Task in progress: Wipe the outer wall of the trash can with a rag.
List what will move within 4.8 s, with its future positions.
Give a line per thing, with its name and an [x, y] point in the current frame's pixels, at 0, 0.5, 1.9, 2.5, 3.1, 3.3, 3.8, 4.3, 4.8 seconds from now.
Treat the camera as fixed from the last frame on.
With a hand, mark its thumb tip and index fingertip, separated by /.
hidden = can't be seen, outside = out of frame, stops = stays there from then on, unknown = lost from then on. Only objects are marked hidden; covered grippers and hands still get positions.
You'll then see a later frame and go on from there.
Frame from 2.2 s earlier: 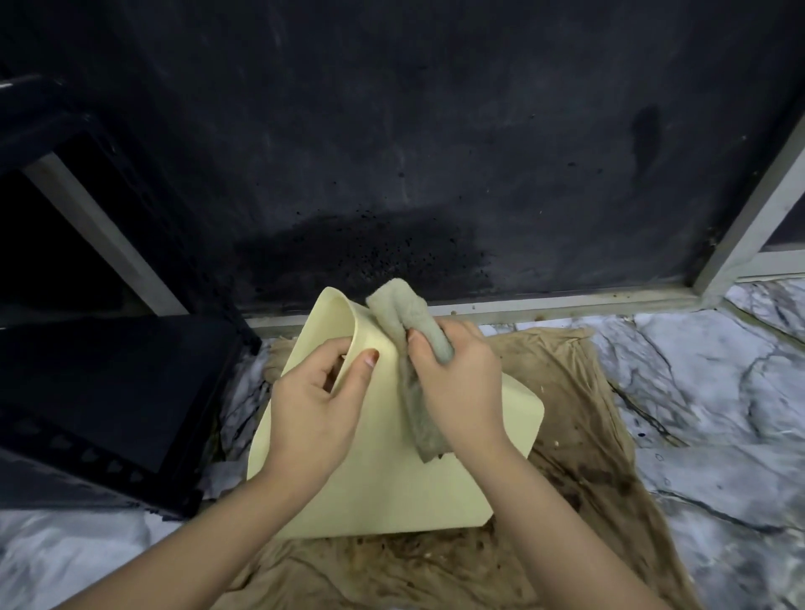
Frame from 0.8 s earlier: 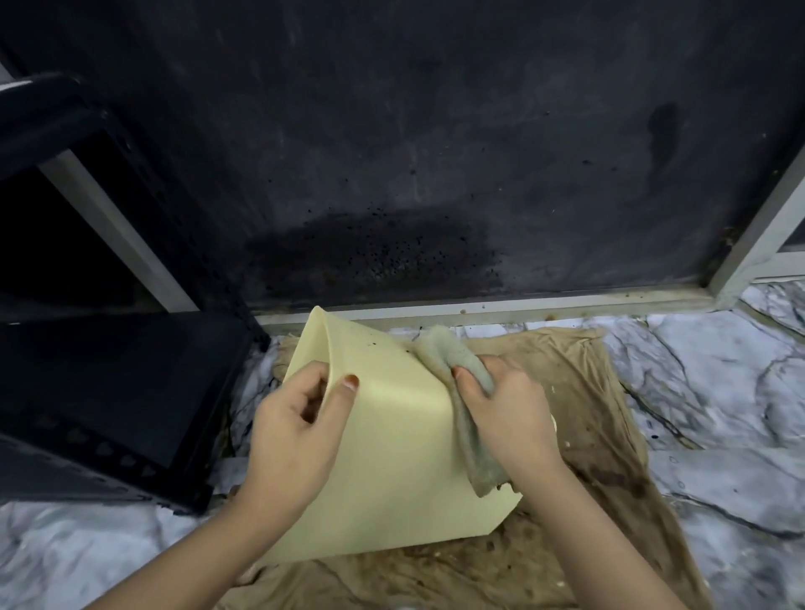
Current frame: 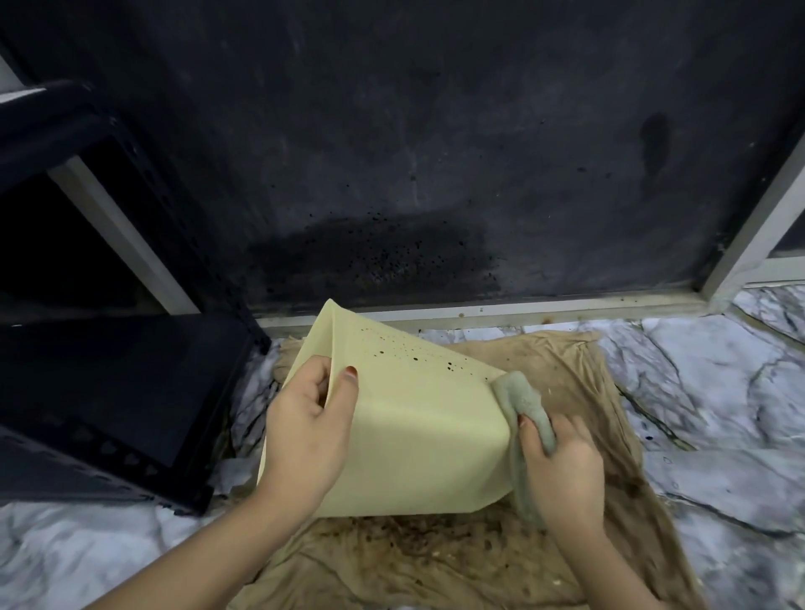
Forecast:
pale yellow trash can: [396, 421] [395, 423] [390, 421] [407, 401] [408, 397] [409, 398] [407, 406] [433, 428] [425, 423]
grey-green rag: [522, 428] [413, 369] [453, 393] [488, 438] [476, 390] [507, 424] [445, 361] [495, 325] [520, 375]
left hand: [347, 363]/[350, 388] [367, 359]/[366, 377] [361, 375]/[361, 379] [347, 330]/[361, 334] [358, 326]/[369, 328] [355, 322]/[360, 324] [381, 323]/[382, 328] [430, 359]/[418, 364] [370, 334]/[367, 357]
right hand: [528, 421]/[528, 432] [412, 332]/[416, 344] [456, 354]/[454, 356] [492, 430]/[492, 410] [482, 353]/[484, 372] [515, 399]/[516, 422] [447, 342]/[448, 339] [482, 272]/[490, 302] [476, 323]/[502, 345]

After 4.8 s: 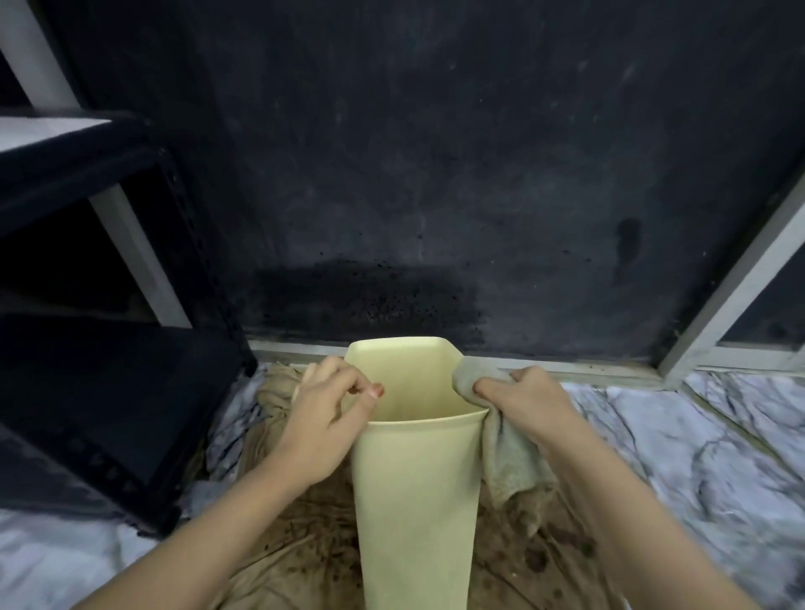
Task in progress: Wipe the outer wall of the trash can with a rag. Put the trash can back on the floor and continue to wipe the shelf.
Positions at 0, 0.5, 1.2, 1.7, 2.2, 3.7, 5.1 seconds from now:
pale yellow trash can: [415, 468] [411, 482] [399, 422] [387, 439] [387, 442] [388, 334] hidden
grey-green rag: [503, 434] [506, 468] [477, 458] [456, 470] [461, 477] [493, 285] hidden
left hand: [383, 385]/[374, 403] [359, 434]/[346, 431] [332, 419]/[332, 419] [328, 439]/[324, 436] [327, 437]/[323, 435] [355, 260]/[350, 230] unknown
right hand: [470, 384]/[489, 405] [482, 414]/[500, 435] [472, 418]/[483, 437] [452, 433]/[457, 443] [454, 437]/[457, 449] [467, 259]/[472, 257] unknown

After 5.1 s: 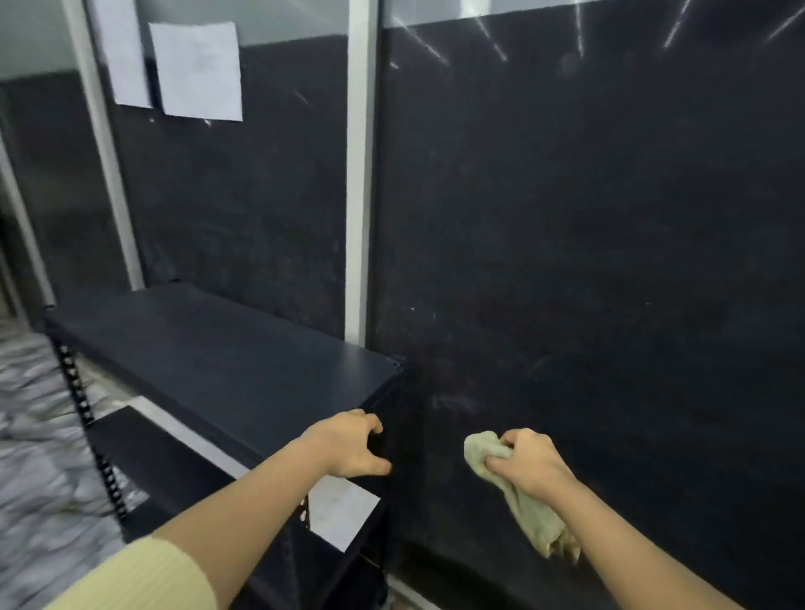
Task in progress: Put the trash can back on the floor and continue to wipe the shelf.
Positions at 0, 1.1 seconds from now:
grey-green rag: [518, 493] [313, 389]
left hand: [393, 464]/[380, 426] [279, 410]/[277, 382]
right hand: [492, 461]/[496, 464] [312, 384]/[317, 374]

